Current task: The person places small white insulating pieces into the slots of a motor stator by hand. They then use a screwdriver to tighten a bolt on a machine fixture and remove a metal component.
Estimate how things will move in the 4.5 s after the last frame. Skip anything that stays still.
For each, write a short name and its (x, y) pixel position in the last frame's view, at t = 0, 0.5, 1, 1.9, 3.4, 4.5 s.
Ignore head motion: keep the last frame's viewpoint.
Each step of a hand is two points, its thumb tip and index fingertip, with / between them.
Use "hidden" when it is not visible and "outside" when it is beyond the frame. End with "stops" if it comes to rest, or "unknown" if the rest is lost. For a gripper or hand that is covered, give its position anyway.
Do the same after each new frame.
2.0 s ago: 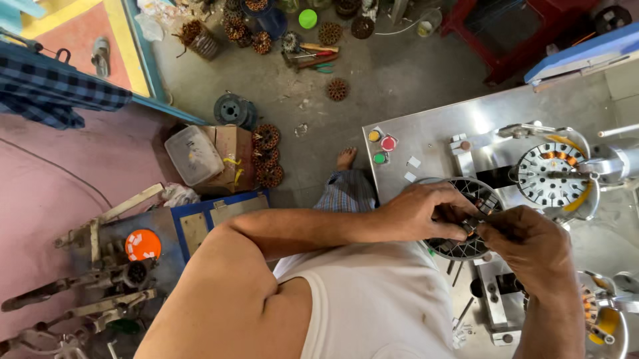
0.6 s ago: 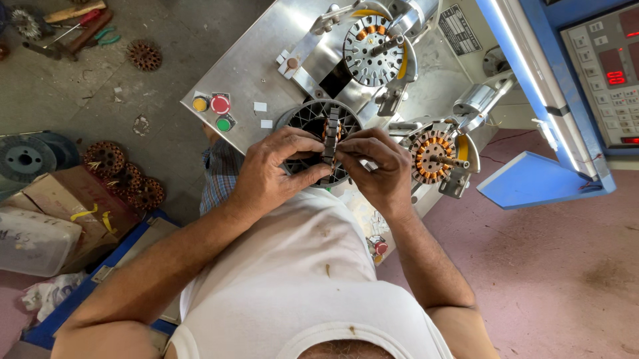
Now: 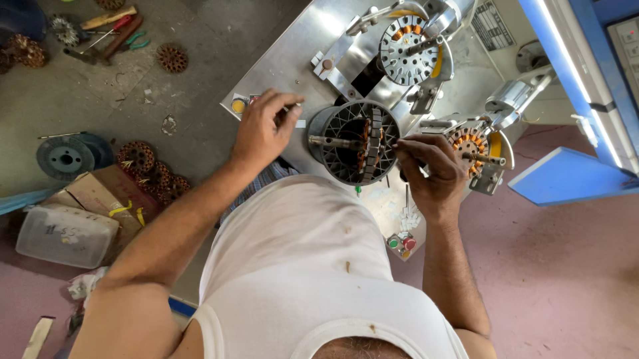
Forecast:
copper-wound stator with shaft: (371, 144) (371, 144) (371, 144) (371, 144) (361, 132) (367, 138)
small white insulating piece: (301, 124) (301, 124) (319, 124) (362, 193) hidden hidden
left hand: (301, 114)/(302, 106) (299, 111)/(299, 107) (313, 128)/(310, 121) (343, 190)/(345, 180) (355, 161)/(341, 143) (361, 169)/(350, 145)
right hand: (400, 149)/(399, 146) (389, 191)/(392, 186) (375, 207)/(383, 202) (361, 203)/(366, 203) (358, 148)/(362, 136) (364, 149)/(370, 141)

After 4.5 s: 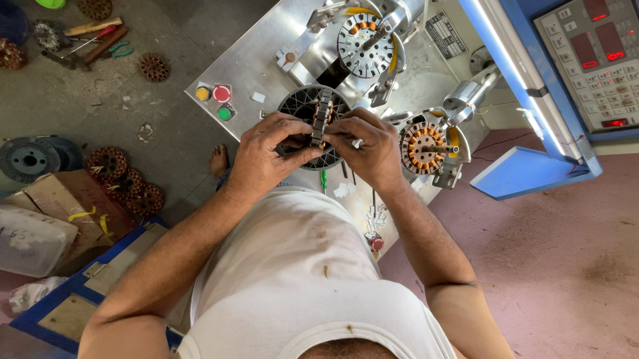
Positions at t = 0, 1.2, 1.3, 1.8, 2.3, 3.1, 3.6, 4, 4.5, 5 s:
copper-wound stator with shaft: (321, 120) (331, 122) (331, 122) (331, 122) (331, 122) (333, 133) (343, 135) (345, 137) (346, 136) (347, 142)
small white insulating piece: hidden (260, 123) (253, 129) (300, 179) (322, 193) (335, 166) (343, 149) hidden hidden hidden
small white insulating piece: (259, 97) (259, 97) (259, 97) (259, 97) (259, 97) (259, 97) (259, 97) (259, 97) (259, 97) (278, 105)
left hand: (321, 155)/(309, 131) (253, 140)/(255, 124) (248, 135)/(246, 135) (291, 182)/(296, 169) (319, 187)/(313, 186) (327, 164)/(318, 147) (336, 171)/(329, 142) (339, 173)/(331, 145) (341, 175)/(333, 146) (270, 101)/(277, 100)
right hand: (324, 136)/(329, 128) (354, 181)/(355, 175) (351, 181)/(352, 175) (306, 186)/(309, 178) (324, 204)/(329, 186) (333, 151)/(336, 140) (348, 153)/(351, 144) (345, 154)/(349, 144) (344, 159)/(348, 151) (373, 177)/(375, 170)

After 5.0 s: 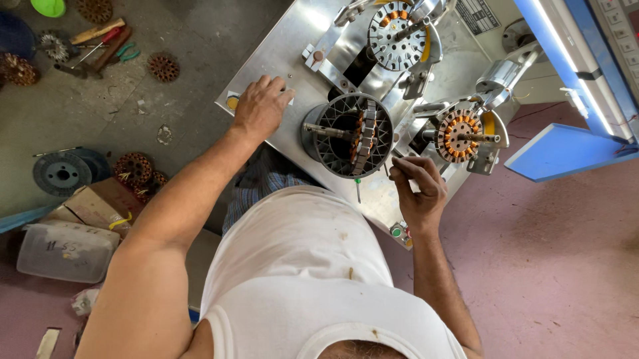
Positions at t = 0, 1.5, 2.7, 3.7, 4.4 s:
small white insulating piece: (291, 101) (351, 197) hidden hidden hidden
left hand: (282, 97)/(289, 95) (346, 195)/(344, 195) (347, 162)/(342, 141) (355, 169)/(344, 142) (357, 174)/(347, 141)
right hand: (394, 168)/(395, 161) (352, 202)/(357, 188) (355, 146)/(359, 137) (358, 149)/(364, 140) (366, 156)/(367, 145)

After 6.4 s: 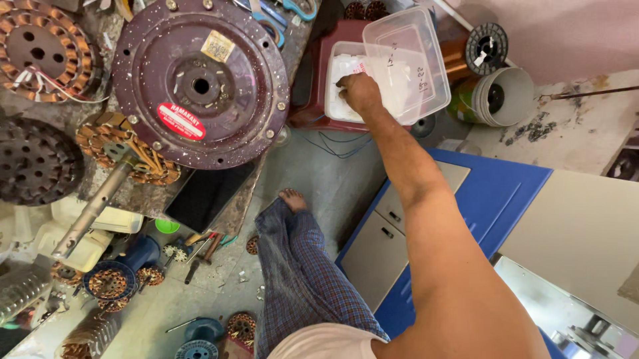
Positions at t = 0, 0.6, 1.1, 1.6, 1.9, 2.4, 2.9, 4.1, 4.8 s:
bunch of white insulating pieces: hidden (367, 122) outside outside outside stops
right hand: (341, 94)/(338, 85) (366, 112)/(363, 106) (353, 296)/(349, 274) (445, 300)/(456, 290) (456, 297)/(456, 288) outside outside outside outside

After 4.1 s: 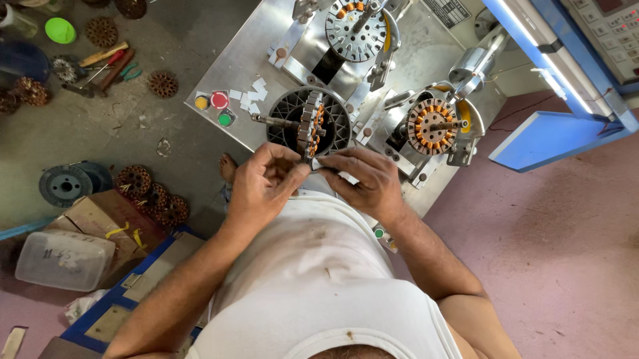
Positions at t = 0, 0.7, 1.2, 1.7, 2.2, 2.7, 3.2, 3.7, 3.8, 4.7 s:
copper-wound stator with shaft: (310, 124) (306, 126) (302, 126) (294, 128) (302, 143) stops
small white insulating piece: (316, 164) (314, 147) (313, 137) hidden hidden hidden hidden hidden hidden hidden
small white insulating piece: hidden hidden hidden hidden hidden hidden hidden (274, 126) (277, 131) (306, 185)
left hand: (306, 171)/(297, 161) (309, 156)/(296, 139) (311, 157)/(300, 133) (312, 158)/(299, 137) (261, 119)/(260, 117) (267, 111)/(266, 104) (267, 109)/(266, 98) (269, 130)/(262, 125) (279, 175)/(276, 167) (301, 195)/(299, 175)
right hand: (320, 172)/(323, 160) (315, 143)/(317, 130) (317, 142)/(319, 134) (315, 144)/(316, 135) (342, 157)/(343, 149) (354, 184)/(359, 176) (347, 181)/(349, 174) (337, 190)/(341, 180) (312, 196)/(318, 183) (314, 192)/(315, 186)

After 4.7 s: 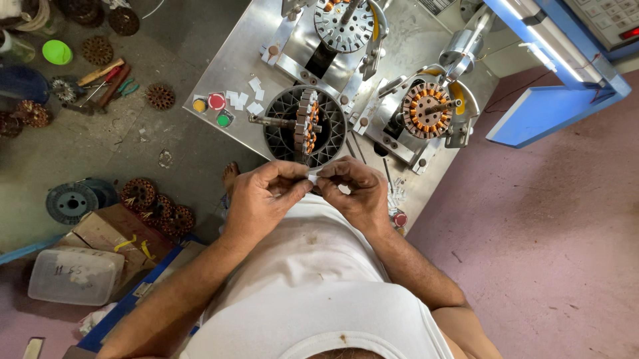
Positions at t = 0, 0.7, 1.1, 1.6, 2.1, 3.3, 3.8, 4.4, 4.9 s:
copper-wound stator with shaft: (306, 124) (306, 124) (295, 126) (300, 129) (307, 127) (331, 150) stops
small white insulating piece: hidden hidden hidden hidden hidden hidden hidden (332, 179) (353, 215)
left hand: (309, 186)/(305, 167) (307, 173)/(302, 172) (311, 152)/(297, 137) (309, 156)/(303, 135) (313, 157)/(302, 130) (294, 139)/(290, 132) (273, 104)/(277, 96) (319, 194)/(329, 184) (344, 227)/(347, 216)
right hand: (321, 183)/(321, 177) (316, 178)/(317, 166) (312, 142)/(313, 131) (314, 138)/(315, 127) (317, 139)/(321, 131) (342, 158)/(340, 151) (352, 166)/(354, 158) (335, 199)/(334, 189) (358, 218)/(363, 216)

